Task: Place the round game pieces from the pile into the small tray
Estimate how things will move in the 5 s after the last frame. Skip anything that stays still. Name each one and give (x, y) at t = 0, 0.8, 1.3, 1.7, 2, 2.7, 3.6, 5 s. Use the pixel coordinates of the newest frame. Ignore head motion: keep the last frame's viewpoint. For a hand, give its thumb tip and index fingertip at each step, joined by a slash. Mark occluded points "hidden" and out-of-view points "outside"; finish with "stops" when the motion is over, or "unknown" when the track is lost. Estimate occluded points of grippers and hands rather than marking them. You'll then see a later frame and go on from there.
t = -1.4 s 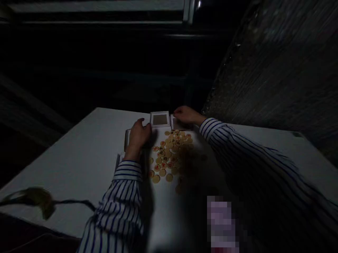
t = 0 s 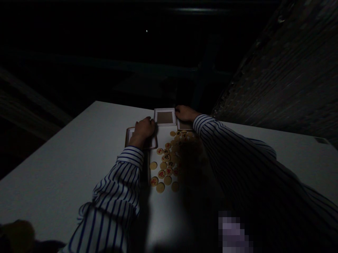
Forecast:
small white tray with brown bottom: (165, 117) (164, 117) (164, 117) (164, 115) (163, 112) (163, 106) (165, 101) (177, 99)
left hand: (153, 120)/(152, 120) (154, 123)/(154, 121) (154, 122)/(155, 121) (155, 120)/(155, 118) (155, 118)/(154, 115) (151, 114)/(152, 109) (151, 113)/(151, 105) (159, 113)/(156, 101)
right hand: (176, 113)/(175, 113) (173, 115)/(173, 113) (174, 114)/(172, 113) (174, 111)/(170, 112) (174, 108)/(170, 109) (173, 102)/(167, 100) (177, 97)/(170, 91) (196, 97)/(191, 82)

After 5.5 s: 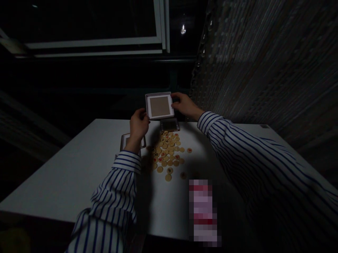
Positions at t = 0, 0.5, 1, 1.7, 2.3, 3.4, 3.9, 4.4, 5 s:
small white tray with brown bottom: (160, 106) (164, 105) (171, 106) (179, 107) (184, 107) (194, 112) (198, 114) (200, 117) (205, 123)
left hand: (148, 116)/(145, 109) (151, 115)/(148, 107) (157, 114)/(155, 108) (167, 116)/(164, 110) (172, 117)/(169, 110) (181, 121)/(177, 115) (185, 123)/(184, 117) (187, 126)/(185, 120) (192, 132)/(190, 127)
right hand: (173, 106)/(168, 96) (178, 106)/(174, 96) (186, 107)/(181, 96) (195, 109)/(190, 99) (199, 110)/(196, 99) (210, 114)/(208, 104) (215, 117)/(214, 107) (216, 121)/(215, 111) (222, 129)/(220, 119)

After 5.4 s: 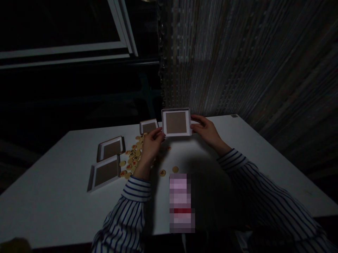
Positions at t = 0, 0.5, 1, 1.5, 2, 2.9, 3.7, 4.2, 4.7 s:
small white tray with brown bottom: (176, 122) (179, 127) (181, 131) (183, 134) (184, 137) (185, 140) (185, 143) (185, 146) (185, 147)
left hand: (165, 134)/(163, 128) (169, 138)/(166, 132) (171, 141)/(169, 136) (174, 144)/(171, 139) (175, 147)/(173, 142) (176, 150)/(174, 145) (177, 154)/(173, 146) (177, 156)/(175, 149) (177, 156)/(176, 149)
right hand: (192, 126)/(191, 117) (195, 131)/(194, 123) (196, 136)/(196, 128) (198, 141)/(197, 133) (198, 145)/(197, 137) (199, 147)/(197, 139) (197, 148)/(196, 142) (197, 151)/(195, 143) (194, 156)/(194, 145)

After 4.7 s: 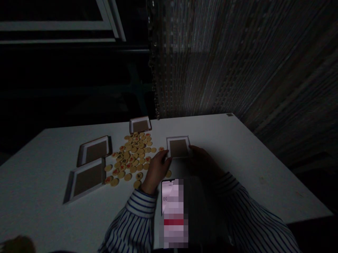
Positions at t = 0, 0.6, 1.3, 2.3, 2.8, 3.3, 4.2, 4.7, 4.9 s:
left hand: (170, 158)/(169, 150) (170, 158)/(171, 150) (170, 158)/(171, 150) (171, 157)/(172, 150) (170, 157)/(171, 150) (164, 151)/(163, 146) (141, 168)/(141, 160) (153, 179)/(153, 170) (153, 181)/(154, 172)
right hand: (188, 158)/(189, 146) (188, 156)/(189, 147) (191, 156)/(189, 149) (191, 155)/(190, 149) (191, 155)/(190, 148) (194, 150)/(194, 144) (186, 154)/(183, 151) (170, 172)/(171, 169) (167, 172)/(172, 173)

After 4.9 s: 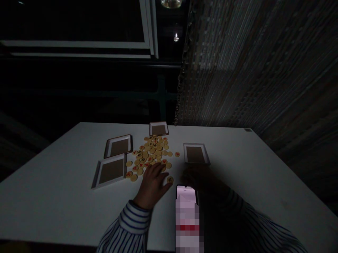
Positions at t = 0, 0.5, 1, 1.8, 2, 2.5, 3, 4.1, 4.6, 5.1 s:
round wooden game piece with dark character: (170, 180) (170, 180) (169, 178) (168, 176) (167, 174) (167, 171) (168, 166) (179, 155) (185, 150) (185, 153)
plain round wooden game piece: (182, 178) (180, 174) (178, 170) (177, 170) (177, 170) (177, 170) (177, 170) hidden hidden hidden
left hand: (169, 183)/(170, 175) (170, 183)/(170, 177) (168, 181)/(169, 175) (168, 179)/(169, 173) (167, 177)/(169, 170) (168, 175)/(170, 167) (170, 170)/(170, 162) (182, 157)/(179, 153) (189, 152)/(184, 148) (189, 155)/(185, 152)
right hand: (183, 177)/(187, 180) (182, 178)/(184, 179) (178, 173)/(181, 174) (179, 173)/(175, 169) (179, 172)/(175, 167) (182, 169)/(178, 165) (188, 167)/(183, 162) (197, 162)/(192, 158) (201, 160)/(196, 157) (208, 157)/(204, 153)

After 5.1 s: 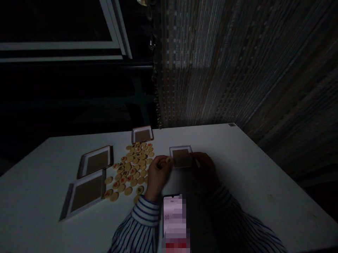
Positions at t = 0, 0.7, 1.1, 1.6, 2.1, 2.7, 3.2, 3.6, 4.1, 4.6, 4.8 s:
round wooden game piece with dark character: (168, 160) (169, 162) (169, 161) (170, 162) (172, 162) (174, 164) hidden hidden hidden hidden hidden
left hand: (173, 161)/(169, 159) (172, 162)/(169, 160) (173, 162)/(169, 160) (174, 162)/(170, 161) (173, 162)/(171, 161) (174, 163)/(173, 163) (177, 164)/(177, 164) (177, 164)/(179, 165) (170, 163)/(171, 161) (168, 167)/(170, 160) (168, 167)/(170, 161)
right hand: (193, 159)/(190, 156) (194, 159)/(192, 157) (192, 161)/(191, 160) (192, 161)/(190, 159) (191, 161)/(190, 159) (186, 166)/(180, 162) (181, 170)/(177, 165) (182, 170)/(177, 164) (186, 167)/(182, 164) (193, 164)/(190, 159) (194, 164)/(192, 160)

